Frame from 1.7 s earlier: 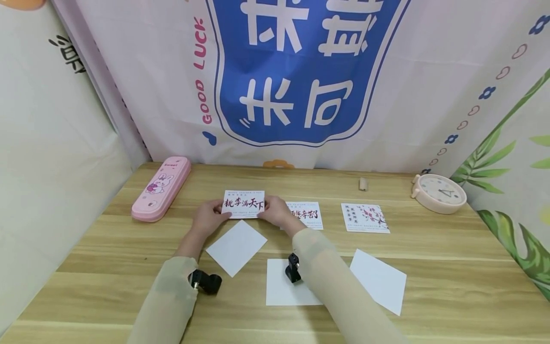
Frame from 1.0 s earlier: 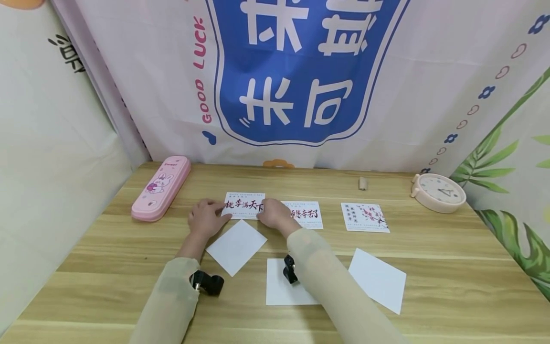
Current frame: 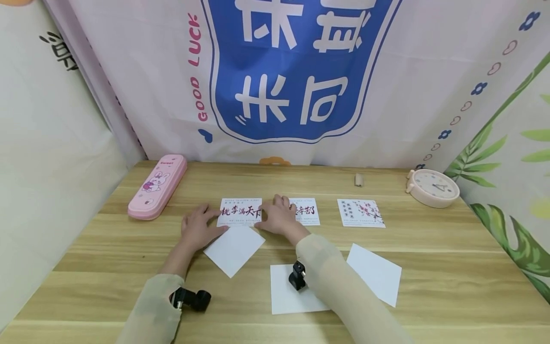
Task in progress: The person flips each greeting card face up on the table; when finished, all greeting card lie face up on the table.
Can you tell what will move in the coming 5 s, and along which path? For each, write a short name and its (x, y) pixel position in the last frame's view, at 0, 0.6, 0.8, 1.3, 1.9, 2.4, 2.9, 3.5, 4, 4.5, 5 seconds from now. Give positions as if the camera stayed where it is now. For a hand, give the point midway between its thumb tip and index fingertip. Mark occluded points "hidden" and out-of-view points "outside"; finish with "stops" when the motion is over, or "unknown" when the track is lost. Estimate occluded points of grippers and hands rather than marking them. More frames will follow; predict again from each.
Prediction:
white greeting card with red calligraphy: (235, 248) (235, 248) (235, 248) (235, 248) (235, 248) (235, 248) (235, 248) (236, 256) (238, 267) stops
left hand: (217, 219) (216, 223) (215, 222) (216, 219) (215, 219) (210, 215) (216, 241) (216, 256) (218, 265) (213, 263) (211, 262)
right hand: (249, 215) (250, 218) (250, 218) (249, 217) (249, 215) (248, 207) (246, 237) (254, 254) (252, 253) (250, 257) unknown

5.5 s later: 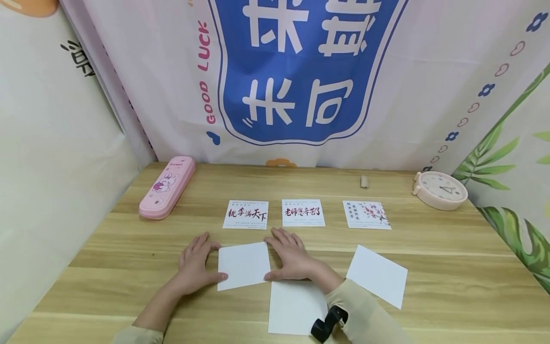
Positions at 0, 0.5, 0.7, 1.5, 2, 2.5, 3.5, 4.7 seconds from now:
white greeting card with red calligraphy: (244, 266) (243, 264) (244, 260) (245, 249) (244, 243) (243, 244) (235, 256) (235, 262)
left hand: (218, 261) (214, 255) (215, 249) (215, 249) (212, 243) (213, 244) (201, 253) (210, 264)
right hand: (257, 256) (257, 255) (259, 250) (262, 245) (261, 239) (257, 240) (255, 248) (250, 265)

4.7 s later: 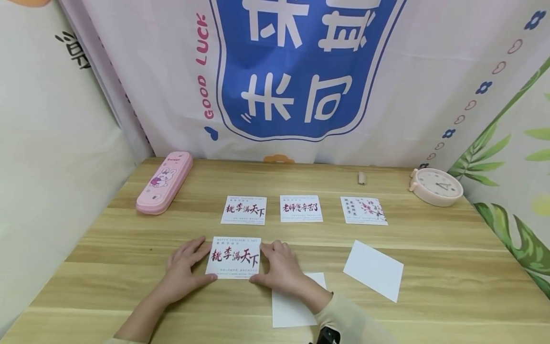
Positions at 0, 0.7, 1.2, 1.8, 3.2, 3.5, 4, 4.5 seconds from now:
left hand: (208, 260) (208, 260) (209, 260) (208, 257) (272, 293) stops
right hand: (248, 261) (249, 261) (250, 260) (254, 253) (311, 288) stops

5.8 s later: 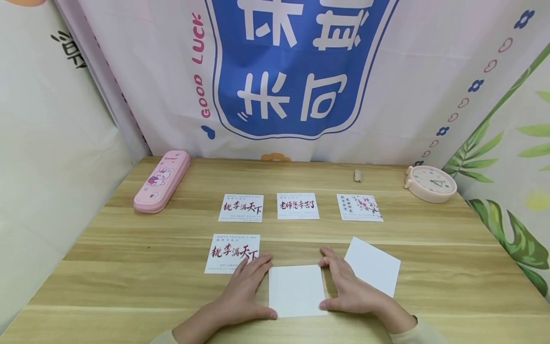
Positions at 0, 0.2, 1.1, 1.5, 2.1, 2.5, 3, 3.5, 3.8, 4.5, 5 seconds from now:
cream greeting card with white back: (297, 290) (297, 290) (296, 281) (297, 275) (295, 268) (294, 267) (300, 262) (305, 253) (305, 251) (303, 253) (302, 258)
left hand: (268, 286) (268, 284) (265, 273) (263, 277) (264, 270) (260, 261) (267, 259) (276, 255) (276, 253) (278, 256) (277, 260)
right hand: (312, 286) (310, 279) (314, 277) (315, 274) (313, 268) (313, 259) (315, 260) (319, 255) (317, 252) (314, 255) (312, 258)

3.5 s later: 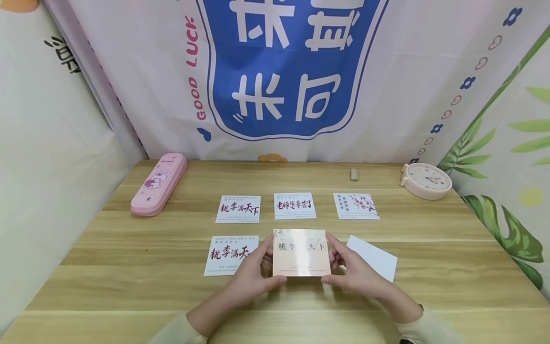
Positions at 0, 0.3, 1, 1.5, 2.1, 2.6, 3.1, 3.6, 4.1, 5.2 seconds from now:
left hand: (273, 255) (273, 253) (275, 256) (274, 260) (273, 258) (272, 256) (281, 241) (336, 236) (353, 247) (346, 252)
right hand: (316, 254) (314, 251) (311, 254) (309, 257) (309, 256) (310, 252) (354, 241) (377, 250) (377, 263) (385, 256)

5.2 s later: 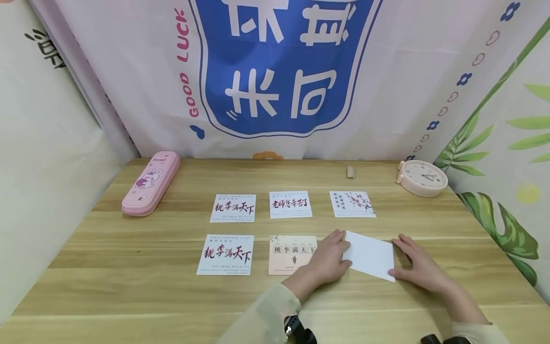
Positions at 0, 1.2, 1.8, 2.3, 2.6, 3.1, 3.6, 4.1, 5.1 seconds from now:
right hand: (382, 254) (380, 252) (381, 254) (381, 255) (381, 254) (383, 254) (382, 252) (384, 250) (387, 242)

